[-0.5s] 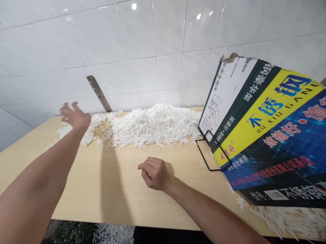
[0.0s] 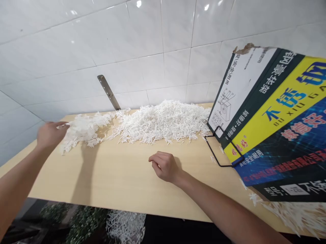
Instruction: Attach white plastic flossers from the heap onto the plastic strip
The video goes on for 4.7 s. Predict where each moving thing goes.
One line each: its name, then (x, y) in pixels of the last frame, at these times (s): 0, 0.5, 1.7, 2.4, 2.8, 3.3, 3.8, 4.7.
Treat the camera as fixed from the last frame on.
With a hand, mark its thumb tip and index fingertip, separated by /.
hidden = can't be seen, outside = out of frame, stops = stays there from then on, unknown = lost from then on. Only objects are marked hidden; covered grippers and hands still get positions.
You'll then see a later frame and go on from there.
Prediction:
tangled bundle of white plastic sprigs: (82, 138) (62, 153) (60, 159) (81, 149) stops
branched white plastic strip with flossers: hidden hidden (141, 183) (180, 213) (186, 204) (186, 201) (188, 204) (188, 209)
right hand: (154, 160)/(150, 163) (155, 159)/(150, 162) (148, 182)/(144, 176) (179, 183)/(172, 190) (187, 168)/(184, 159) (184, 157)/(184, 163) (182, 158)/(183, 164) (193, 143)/(194, 152)

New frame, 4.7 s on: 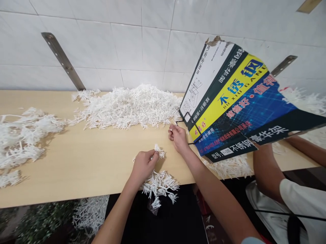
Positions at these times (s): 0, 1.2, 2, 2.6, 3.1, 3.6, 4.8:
branched white plastic strip with flossers: (159, 180) (160, 176) (162, 177) (161, 168) stops
left hand: (157, 151)/(153, 163) (159, 149)/(153, 158) (159, 149)/(155, 158) (155, 143)/(156, 148) (150, 145)/(151, 152) (151, 145)/(154, 152) (152, 144)/(151, 150)
right hand: (167, 126)/(167, 134) (163, 132)/(162, 129) (167, 130)/(164, 130) (156, 140)/(156, 143) (165, 128)/(162, 132) (166, 129)/(165, 134) (170, 127)/(170, 132)

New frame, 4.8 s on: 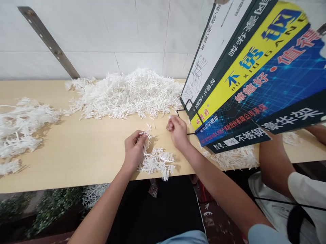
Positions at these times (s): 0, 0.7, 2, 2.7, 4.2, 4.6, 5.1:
branched white plastic strip with flossers: (156, 159) (158, 157) (162, 153) (160, 150) (160, 155) (162, 159) (162, 149)
left hand: (148, 133)/(147, 140) (143, 133)/(143, 135) (150, 135)/(155, 131) (155, 134)/(155, 138) (157, 134)/(155, 139) (160, 139)/(155, 149) (154, 133)/(156, 132)
right hand: (168, 115)/(168, 120) (168, 117)/(166, 126) (159, 127)/(157, 132) (155, 127)/(157, 130) (154, 128)/(156, 134) (155, 133)/(157, 138) (156, 124)/(158, 131)

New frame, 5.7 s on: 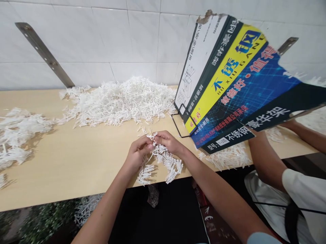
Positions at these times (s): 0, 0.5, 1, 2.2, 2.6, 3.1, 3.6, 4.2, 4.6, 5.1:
branched white plastic strip with flossers: (160, 161) (167, 153) (163, 148) (161, 146) (159, 147) (161, 151) (160, 149) (166, 156) (160, 151) (162, 155)
left hand: (154, 144)/(151, 149) (139, 127)/(137, 131) (156, 131)/(155, 133) (154, 125)/(156, 126) (158, 131)/(156, 134) (153, 127)/(151, 129) (156, 129)/(155, 131) (156, 136)/(150, 141) (157, 130)/(155, 134) (159, 133)/(149, 139)
right hand: (153, 137)/(155, 143) (157, 129)/(157, 133) (157, 124)/(158, 129) (160, 123)/(160, 125) (158, 123)/(160, 124) (153, 132)/(155, 133) (157, 128)/(158, 132) (159, 135)/(165, 138) (160, 127)/(160, 129) (156, 131)/(156, 133)

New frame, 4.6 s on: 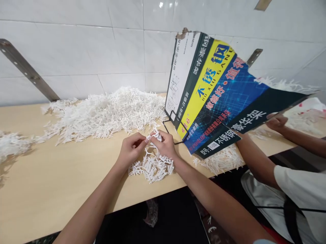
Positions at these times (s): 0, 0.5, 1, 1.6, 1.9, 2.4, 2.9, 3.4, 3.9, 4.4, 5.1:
branched white plastic strip with flossers: (152, 161) (154, 166) (154, 162) (154, 158) (155, 159) (157, 161) (158, 162) (159, 159) (164, 162) (158, 158) (157, 154)
left hand: (148, 139)/(146, 143) (149, 142)/(139, 150) (141, 139)/(145, 139) (136, 130)/(139, 135) (146, 136)/(142, 145) (144, 135)/(141, 147) (147, 139)/(142, 149) (141, 130)/(144, 143) (144, 139)/(137, 150) (140, 134)/(140, 131) (148, 136)/(146, 136)
right hand: (150, 136)/(151, 138) (147, 141)/(147, 143) (144, 136)/(145, 138) (144, 134)/(147, 136) (146, 139)/(146, 139) (145, 140)/(145, 140) (148, 143)/(148, 144) (148, 135)/(149, 137) (155, 140)/(153, 144) (147, 137)/(147, 136) (148, 131)/(149, 131)

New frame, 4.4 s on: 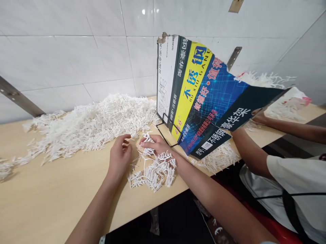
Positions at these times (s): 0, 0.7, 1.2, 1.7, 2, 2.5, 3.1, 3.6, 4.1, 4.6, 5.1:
branched white plastic strip with flossers: (153, 166) (152, 161) (150, 166) (153, 168) (152, 168) (151, 172) (146, 170) (147, 165) stops
left hand: (133, 142)/(132, 139) (141, 144)/(139, 144) (140, 143)/(140, 146) (141, 147)/(140, 150) (140, 149)/(137, 158) (142, 153)/(140, 161) (127, 139)/(128, 148) (139, 145)/(141, 142) (145, 147)/(146, 144) (147, 148)/(149, 148) (143, 145)/(146, 148)
right hand: (139, 145)/(140, 143) (140, 139)/(142, 138) (141, 142)/(144, 141) (136, 148)/(139, 146) (137, 148)/(140, 150) (141, 151)/(145, 153) (148, 138)/(151, 145) (142, 141)/(145, 142) (142, 140)/(146, 142) (142, 139)/(147, 140) (139, 145)/(144, 146)

